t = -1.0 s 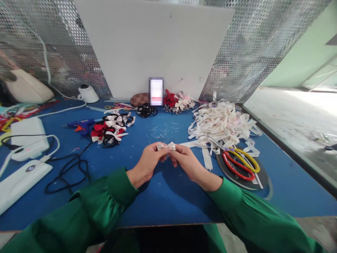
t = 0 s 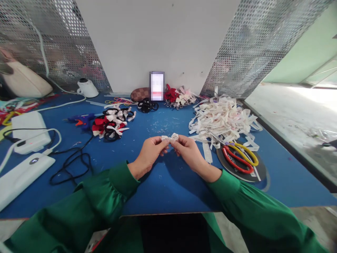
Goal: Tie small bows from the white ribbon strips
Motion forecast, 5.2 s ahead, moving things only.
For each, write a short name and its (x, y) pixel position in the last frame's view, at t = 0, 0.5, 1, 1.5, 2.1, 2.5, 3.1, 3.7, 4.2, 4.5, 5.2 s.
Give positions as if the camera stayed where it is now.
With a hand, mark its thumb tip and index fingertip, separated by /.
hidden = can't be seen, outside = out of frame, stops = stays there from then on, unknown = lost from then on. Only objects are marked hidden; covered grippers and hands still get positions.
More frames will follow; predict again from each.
small white ribbon bow: (170, 138) (171, 140) (169, 137) (166, 140) (165, 138) (169, 140) (171, 140) (170, 141) (168, 131) (167, 134) (169, 136)
right hand: (169, 140)/(174, 148) (173, 145)/(180, 149) (171, 142)/(175, 148) (170, 147)/(174, 154) (174, 138)/(176, 138) (172, 141)/(171, 141) (171, 142)/(174, 145) (171, 141)/(174, 146) (166, 131)/(170, 136) (167, 136)/(169, 139) (173, 138)/(173, 141)

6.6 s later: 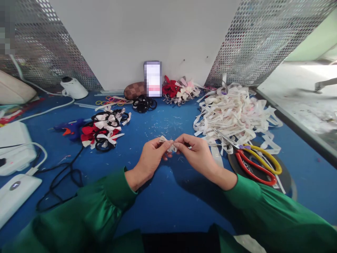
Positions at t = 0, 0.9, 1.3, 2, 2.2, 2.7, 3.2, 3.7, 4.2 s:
small white ribbon bow: (168, 144) (171, 144) (171, 146) (174, 150) (174, 144) (178, 149) (180, 149) (180, 149) (172, 141)
left hand: (174, 140)/(172, 149) (174, 141)/(172, 145) (172, 144)/(171, 146) (177, 145)/(175, 151) (176, 143)/(176, 144) (180, 149)/(178, 151) (176, 145)/(174, 151) (176, 151)/(176, 155) (170, 141)/(169, 144)
right hand: (175, 142)/(175, 148) (171, 144)/(177, 147) (176, 146)/(179, 151) (173, 144)/(177, 147) (177, 138)/(181, 141) (172, 143)/(176, 146) (176, 142)/(179, 143) (175, 142)/(179, 147) (173, 141)/(174, 144)

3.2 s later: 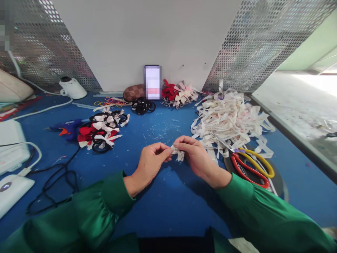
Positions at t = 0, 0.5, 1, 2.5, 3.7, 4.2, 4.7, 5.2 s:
small white ribbon bow: (177, 152) (178, 151) (170, 143) (173, 152) (175, 210) hidden hidden hidden
left hand: (174, 148)/(172, 153) (174, 153)/(174, 157) (168, 144)/(167, 147) (176, 147)/(173, 153) (159, 136)/(168, 146) (162, 137)/(167, 145) (165, 140)/(167, 147) (168, 142)/(170, 149)
right hand: (174, 145)/(177, 146) (173, 144)/(177, 149) (171, 143)/(172, 147) (175, 144)/(175, 147) (172, 199)/(175, 197) (167, 150)/(166, 148) (164, 160)/(165, 157) (204, 125)/(199, 124)

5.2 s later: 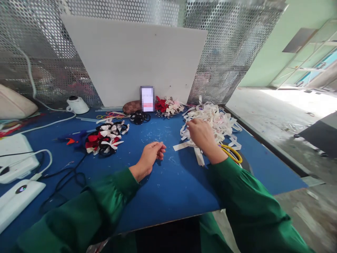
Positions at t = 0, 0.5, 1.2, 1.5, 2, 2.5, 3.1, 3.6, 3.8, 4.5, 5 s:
white ribbon strip: hidden hidden (164, 138) (168, 141) (175, 136) (170, 135) (166, 143) (168, 141) (169, 143) (168, 140) (163, 147)
left hand: (163, 143)/(165, 148) (165, 143)/(165, 150) (162, 138)/(168, 140) (163, 144)/(164, 152) (163, 145)/(165, 152) (161, 146)/(164, 152) (163, 146)/(163, 143) (160, 151)/(156, 157) (160, 144)/(164, 147) (163, 146)/(168, 152) (165, 148)/(167, 153)
right hand: (189, 128)/(186, 128) (197, 123)/(194, 124) (167, 138)/(163, 140) (176, 136)/(171, 138) (202, 120)/(195, 117) (198, 122)/(194, 115) (173, 140)/(165, 138) (180, 135)/(172, 132) (176, 137)/(170, 134) (179, 133)/(174, 134) (168, 146)/(164, 147)

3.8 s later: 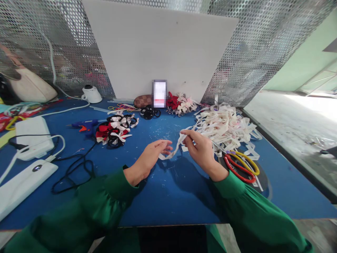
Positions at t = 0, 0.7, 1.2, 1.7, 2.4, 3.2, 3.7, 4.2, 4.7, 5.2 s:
white ribbon strip: (179, 143) (178, 139) (172, 146) (174, 142) (175, 147) (163, 140) (167, 145) (178, 155) (177, 155) (177, 150)
left hand: (169, 142)/(173, 146) (172, 145)/(176, 152) (174, 147)/(176, 153) (176, 148)/(176, 151) (178, 152)/(181, 148) (167, 138)/(164, 125) (172, 146)/(170, 131) (178, 159)/(182, 144) (177, 158)/(181, 147) (179, 158)/(184, 147)
right hand: (188, 137)/(180, 133) (191, 134)/(185, 133) (178, 145)/(173, 146) (181, 139)/(178, 127) (180, 140)/(177, 142) (173, 157)/(164, 155) (177, 154)/(168, 155) (177, 144)/(178, 147) (176, 145)/(178, 147) (187, 134)/(188, 132)

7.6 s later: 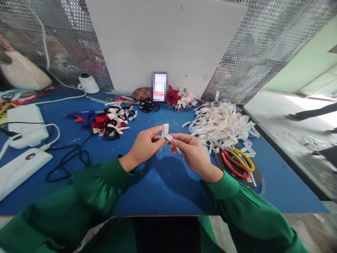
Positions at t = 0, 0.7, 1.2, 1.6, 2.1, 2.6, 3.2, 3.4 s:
white ribbon strip: (167, 136) (169, 144) (165, 147) (167, 142) (173, 140) (173, 139) (164, 137) (172, 145)
left hand: (167, 139)/(168, 127) (169, 141)/(168, 132) (173, 148)/(177, 141) (168, 134)/(167, 124) (173, 143)/(175, 130) (171, 146)/(175, 136) (169, 136)/(170, 122) (175, 150)/(181, 137)
right hand: (171, 140)/(167, 138) (170, 141)/(167, 139) (171, 143)/(167, 145) (194, 137)/(181, 159) (183, 133)/(176, 132) (174, 137)/(171, 128) (179, 137)/(178, 120) (175, 137)/(171, 129)

